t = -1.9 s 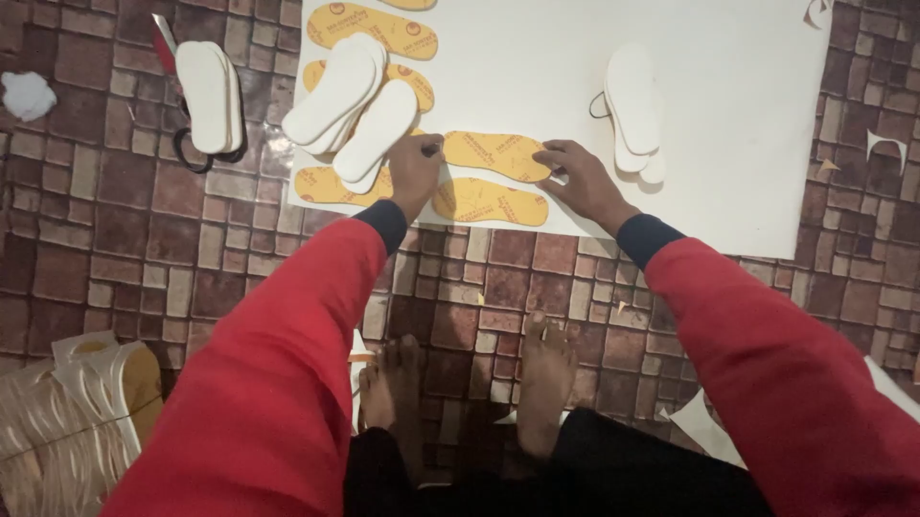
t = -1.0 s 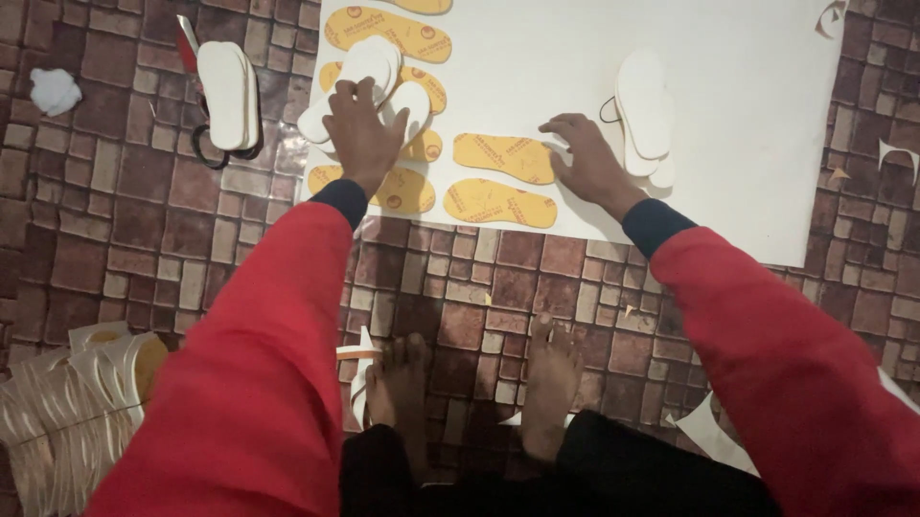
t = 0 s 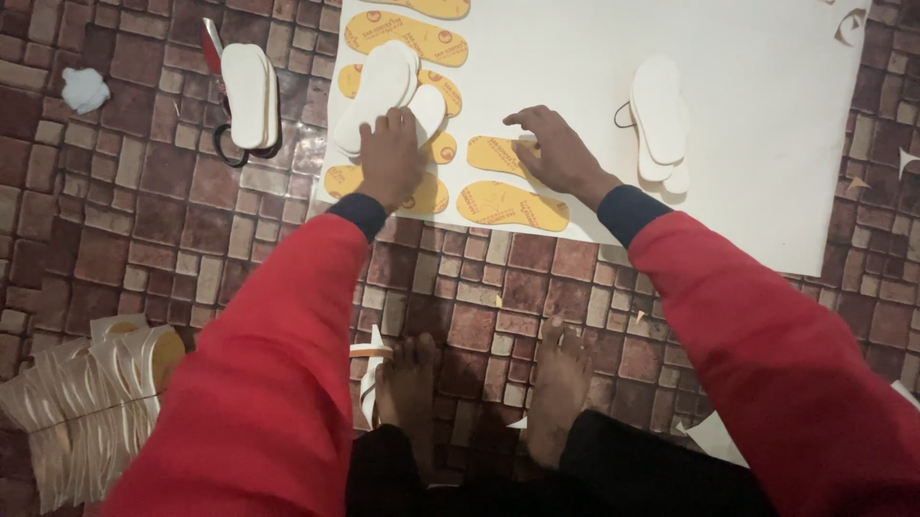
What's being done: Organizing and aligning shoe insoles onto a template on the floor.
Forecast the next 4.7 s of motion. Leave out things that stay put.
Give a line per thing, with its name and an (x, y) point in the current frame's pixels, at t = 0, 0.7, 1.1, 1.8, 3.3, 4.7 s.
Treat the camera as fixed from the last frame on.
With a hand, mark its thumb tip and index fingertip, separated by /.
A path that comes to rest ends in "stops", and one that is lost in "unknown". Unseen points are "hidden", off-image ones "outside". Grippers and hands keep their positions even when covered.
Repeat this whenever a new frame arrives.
yellow printed insole: hidden hidden hidden hidden (444, 59) (523, 108)
loose stack of white insoles: (377, 92) (377, 92) (377, 92) (377, 92) (410, 120) (378, 108)
thin stack of white insoles: (411, 129) (448, 119) (469, 118) (443, 139) hidden hidden
left hand: (420, 156)/(405, 113) (455, 130)/(446, 107) (450, 85)/(485, 95) (465, 146)/(447, 121) (427, 79)/(456, 86) (468, 112)/(459, 117)
right hand: (517, 146)/(507, 119) (468, 152)/(481, 118) (452, 149)/(464, 111) (457, 170)/(450, 134) (433, 97)/(438, 70) (556, 138)/(564, 103)

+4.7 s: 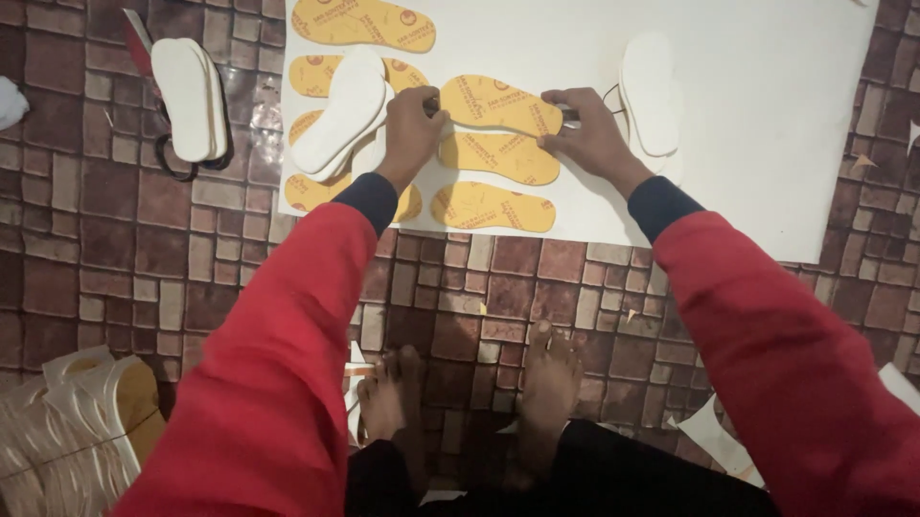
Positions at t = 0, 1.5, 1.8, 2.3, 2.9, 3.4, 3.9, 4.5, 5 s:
loose stack of white insoles: (339, 115) (339, 115) (339, 115) (339, 115) (339, 115) (339, 115) (339, 115) (372, 125) (364, 114)
left hand: (440, 112)/(429, 119) (447, 106)/(442, 93) (446, 106)/(440, 92) (448, 103)/(440, 90) (446, 101)/(438, 88) (445, 103)/(437, 90) (441, 97)/(439, 78) (394, 130)/(337, 82) (393, 126)/(349, 90)
right hand: (538, 139)/(545, 99) (547, 130)/(547, 102) (551, 129)/(547, 102) (549, 128)/(549, 100) (551, 124)/(547, 99) (550, 125)/(547, 99) (552, 123)/(545, 100) (512, 94)/(500, 61) (419, 93)/(422, 39)

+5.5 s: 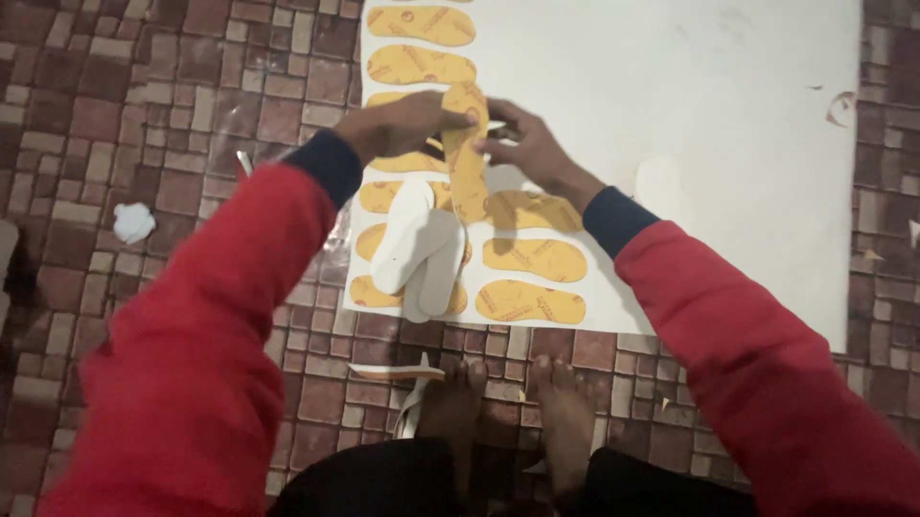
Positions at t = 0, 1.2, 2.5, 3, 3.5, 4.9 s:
yellow printed insole: hidden (436, 250) (439, 243) (456, 220) (523, 158) (541, 166)
left hand: (476, 119)/(482, 124) (431, 220)/(406, 197) (410, 220)/(414, 193) (404, 210)/(402, 193) (466, 158)/(466, 148) (485, 166)/(487, 156)
right hand: (473, 145)/(471, 103) (467, 234)/(466, 244) (476, 227)/(465, 206) (491, 214)/(476, 198) (567, 155)/(569, 129) (581, 188)/(580, 164)

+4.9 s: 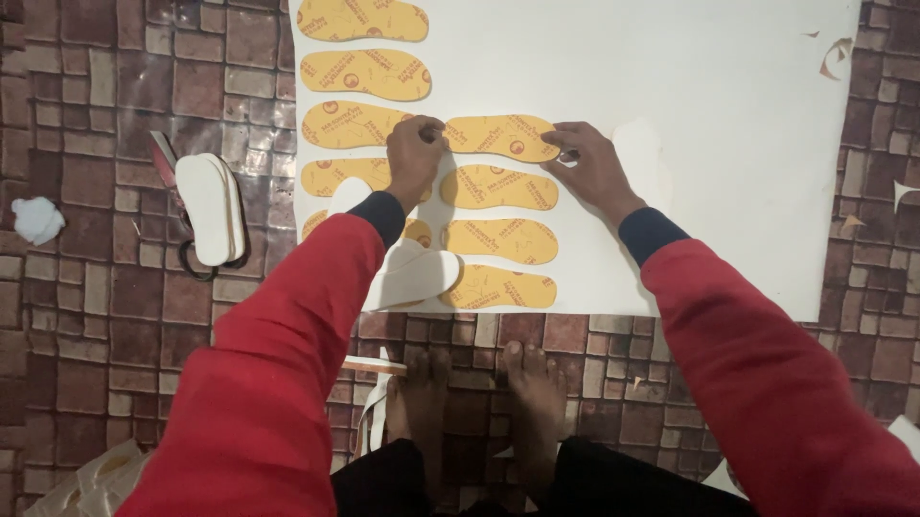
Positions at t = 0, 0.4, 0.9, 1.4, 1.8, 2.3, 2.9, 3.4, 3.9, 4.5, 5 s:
white-backed yellow insole: (349, 198) (349, 198) (349, 198) (349, 198) (349, 198) (349, 198) (349, 198) (349, 198) (350, 213) (361, 199) (380, 220)
left hand: (440, 139)/(442, 127) (441, 140)/(442, 128) (438, 134)/(439, 124) (439, 135)/(442, 126) (441, 138)/(442, 127) (441, 139)/(442, 127) (441, 138)/(443, 126) (435, 155)/(433, 149) (369, 216)/(343, 189) (363, 206)/(350, 176) (280, 188)/(226, 159)
right hand: (545, 163)/(545, 136) (545, 165)/(543, 140) (543, 164)/(543, 141) (547, 165)/(544, 141) (547, 163)/(544, 138) (545, 165)/(544, 141) (547, 163)/(545, 136) (540, 159)/(526, 141) (409, 273)/(396, 234) (377, 223)/(383, 178) (428, 183)/(419, 152)

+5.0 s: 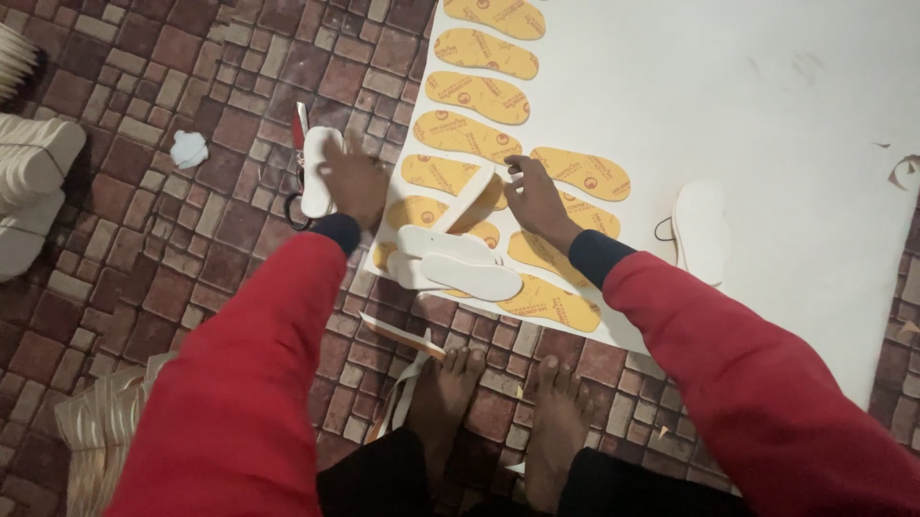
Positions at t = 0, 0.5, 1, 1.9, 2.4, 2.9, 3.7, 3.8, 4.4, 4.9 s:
neat stack of white insoles: (322, 172) (358, 165) (501, 128) (525, 136) (448, 159) (438, 159) stops
loose stack of white insoles: (454, 266) (454, 266) (454, 266) (454, 266) (454, 266) (463, 262) (472, 260) (472, 260) (482, 260) (486, 247)
left hand: (384, 165)/(350, 131) (380, 182)/(339, 148) (500, 117)/(511, 117) (549, 143)/(521, 107) (450, 194)/(442, 143) (470, 249)/(471, 233) (463, 230)/(452, 205) (459, 228)/(453, 202) (465, 294)/(469, 241) (480, 272)/(474, 233)
right hand: (511, 185)/(509, 159) (493, 178)/(499, 157) (485, 150)/(505, 126) (531, 153)/(514, 148) (494, 259)/(492, 222) (494, 257)/(486, 225) (503, 243)/(494, 218) (502, 243)/(492, 218) (504, 235)/(499, 213) (508, 214)/(507, 199)

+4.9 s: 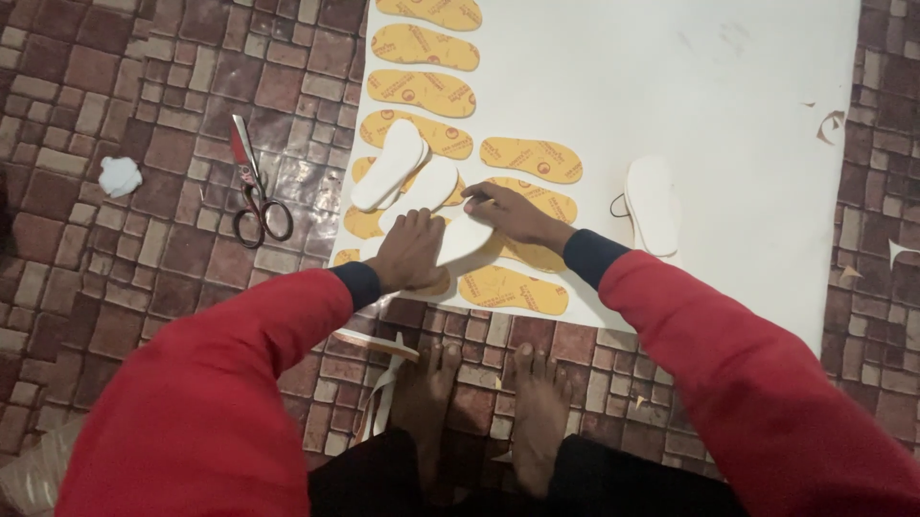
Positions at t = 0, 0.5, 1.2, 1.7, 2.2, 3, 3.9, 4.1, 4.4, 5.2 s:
yellow printed insole: hidden (406, 268) (406, 268) (406, 272) (406, 272) (475, 235) (538, 108) stops
loose stack of white insoles: (448, 244) (433, 189) (441, 175) (433, 169) (427, 196) (446, 182) stops
left hand: (445, 270)/(434, 232) (443, 190)/(451, 183) (463, 166)/(458, 166) (431, 194)/(425, 153) (414, 226)/(409, 178) (484, 205)/(481, 166) (486, 112)/(486, 93) (485, 120)/(480, 98) (484, 114)/(474, 87) (484, 116)/(477, 90)
right hand: (463, 209)/(462, 194) (486, 170)/(472, 185) (432, 219)/(451, 173) (443, 279)/(440, 240) (450, 293)/(424, 253) (481, 182)/(475, 170) (574, 136)/(574, 112) stops

